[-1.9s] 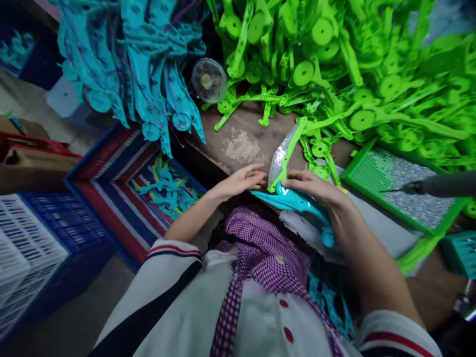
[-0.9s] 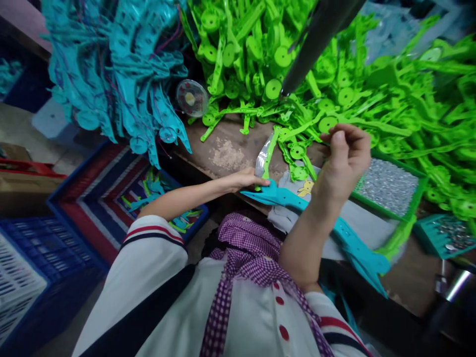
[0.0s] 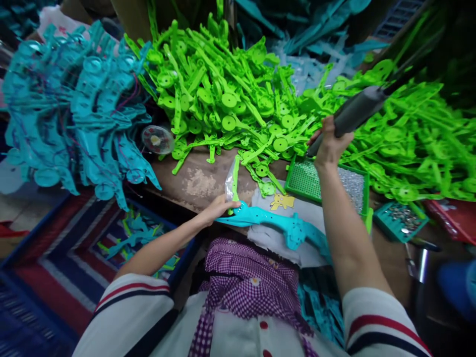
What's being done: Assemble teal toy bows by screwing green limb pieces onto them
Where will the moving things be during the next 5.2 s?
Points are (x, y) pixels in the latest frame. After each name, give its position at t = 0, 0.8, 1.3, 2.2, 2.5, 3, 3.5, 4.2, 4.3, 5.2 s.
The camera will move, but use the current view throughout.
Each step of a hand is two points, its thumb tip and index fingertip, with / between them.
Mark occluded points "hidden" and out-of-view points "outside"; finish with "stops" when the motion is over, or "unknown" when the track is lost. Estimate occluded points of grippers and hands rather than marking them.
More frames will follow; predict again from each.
teal toy bow with green limbs: (295, 230) (295, 230) (296, 230) (290, 230) (274, 220) (270, 220) (271, 222) (292, 229) (292, 231) (294, 228)
gray electric screwdriver: (351, 116) (348, 124) (350, 123) (338, 182) (303, 190) (295, 193) (273, 187) (364, 140) (371, 139) (320, 172)
left hand: (241, 204)/(236, 204) (242, 205)/(235, 205) (243, 205)/(236, 204) (243, 205)/(240, 205) (245, 206)/(240, 206) (242, 205)/(241, 205) (243, 206)/(242, 205) (228, 223)/(227, 212) (226, 227)/(228, 219) (227, 217)/(227, 213)
right hand: (328, 118)/(315, 121) (327, 124)/(317, 117) (331, 123)/(317, 121) (336, 185)/(301, 175) (286, 198)/(265, 188) (271, 203)/(260, 192) (239, 204)/(240, 203) (342, 145)/(341, 150) (349, 137)/(342, 144) unknown

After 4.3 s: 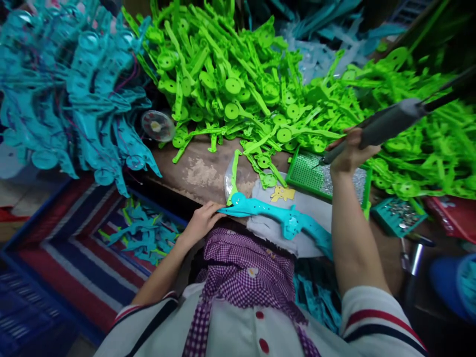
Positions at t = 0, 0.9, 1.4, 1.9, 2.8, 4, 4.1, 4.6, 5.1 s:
teal toy bow with green limbs: (291, 221) (293, 218) (288, 214) (276, 213) (292, 218) (295, 222) (294, 222) (298, 220) (301, 219)
gray electric screwdriver: (379, 128) (326, 159) (285, 182) (250, 184) hidden (377, 170) (362, 188) (310, 191) (315, 190)
left hand: (226, 215)/(228, 208) (226, 206)/(227, 202) (229, 205)/(228, 201) (228, 207)/(228, 202) (227, 206)/(225, 201) (224, 213)/(218, 214) (224, 213)/(217, 211) (223, 210)/(215, 214) (223, 210)/(215, 215)

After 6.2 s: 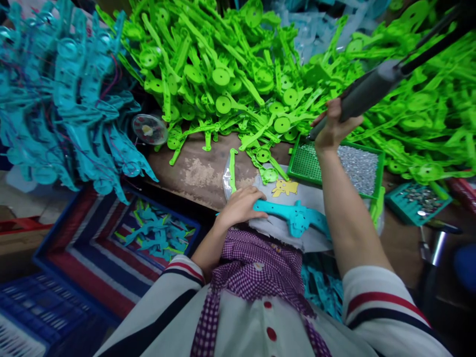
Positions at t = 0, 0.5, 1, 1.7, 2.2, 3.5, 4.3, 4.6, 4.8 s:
teal toy bow with green limbs: (298, 217) (298, 218) (294, 221) (288, 210) stops
gray electric screwdriver: (359, 98) (385, 183) (328, 189) (454, 174) (381, 104) outside (410, 211) (402, 218) (472, 183)
left hand: (267, 215)/(266, 201) (273, 216)/(274, 205) (271, 214)/(272, 203) (268, 212)/(270, 201) (275, 215)/(276, 202) stops
right hand: (335, 95)/(329, 105) (347, 189)/(323, 175) (294, 198)/(287, 189) (382, 184)/(338, 152) (359, 100)/(342, 111) (386, 152)/(363, 142) (363, 212)/(350, 201) (360, 219)/(343, 206) (432, 178)/(393, 165)

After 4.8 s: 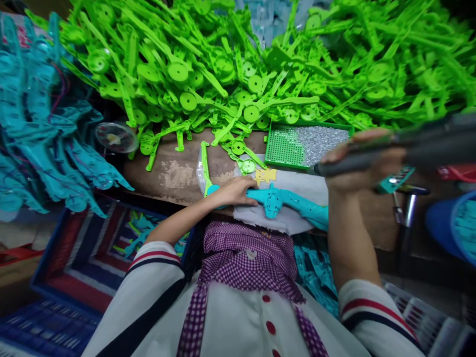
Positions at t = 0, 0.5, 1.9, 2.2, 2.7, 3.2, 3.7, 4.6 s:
teal toy bow with green limbs: (272, 200) (274, 202) (260, 194) stops
gray electric screwdriver: (405, 149) (360, 93) (377, 181) (367, 183) (408, 113) (361, 99) (363, 102) (435, 164)
left hand: (257, 206)/(258, 194) (258, 206)/(258, 194) (246, 200)/(245, 189) (246, 200)/(245, 188) (247, 200)/(245, 189) (247, 201)/(245, 189) (247, 201)/(245, 189) (248, 202)/(250, 184)
right hand: (373, 149)/(345, 141) (330, 98)/(315, 103) (335, 187)/(321, 176) (325, 187)/(319, 183) (363, 128)/(345, 133) (328, 105)/(322, 108) (329, 108)/(317, 105) (414, 157)/(375, 151)

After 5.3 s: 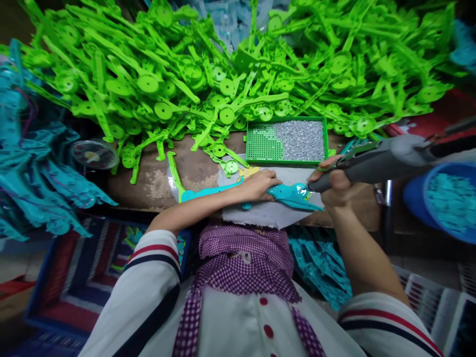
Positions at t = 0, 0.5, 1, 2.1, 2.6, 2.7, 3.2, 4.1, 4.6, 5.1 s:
gray electric screwdriver: (372, 164) (373, 160) (407, 160) (314, 95) (360, 98) (354, 112) (340, 124) (370, 168) (362, 161) (317, 77)
left hand: (272, 198)/(282, 185) (277, 202)/(286, 181) (302, 190)/(302, 188) (264, 193)/(264, 179) (264, 184)/(263, 171) (264, 181)/(265, 166) (268, 175)/(270, 175) (271, 196)/(276, 182) stops
right hand: (329, 170)/(319, 165) (334, 168)/(320, 162) (375, 167)/(336, 159) (290, 101)/(285, 109) (322, 104)/(303, 114) (320, 120)/(298, 125) (300, 137)/(286, 136) (332, 168)/(324, 164) (331, 167)/(322, 168) (295, 83)/(290, 95)

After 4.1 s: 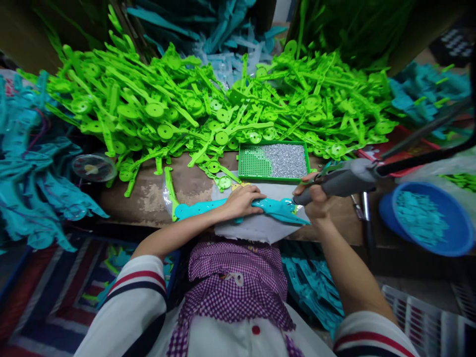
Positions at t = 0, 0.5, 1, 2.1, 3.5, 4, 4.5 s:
gray electric screwdriver: (340, 182) (333, 177) (294, 112) (297, 118) (368, 203) (356, 204) (347, 194)
left hand: (263, 210)/(267, 197) (263, 211)/(267, 197) (264, 211)/(268, 197) (264, 211)/(268, 197) (318, 221)/(314, 223) stops
right hand: (310, 183)/(305, 180) (309, 182)/(304, 183) (277, 116)/(275, 123) (279, 120)/(275, 123) (332, 203)/(322, 197) (320, 206)/(320, 206) (318, 200)/(313, 194)

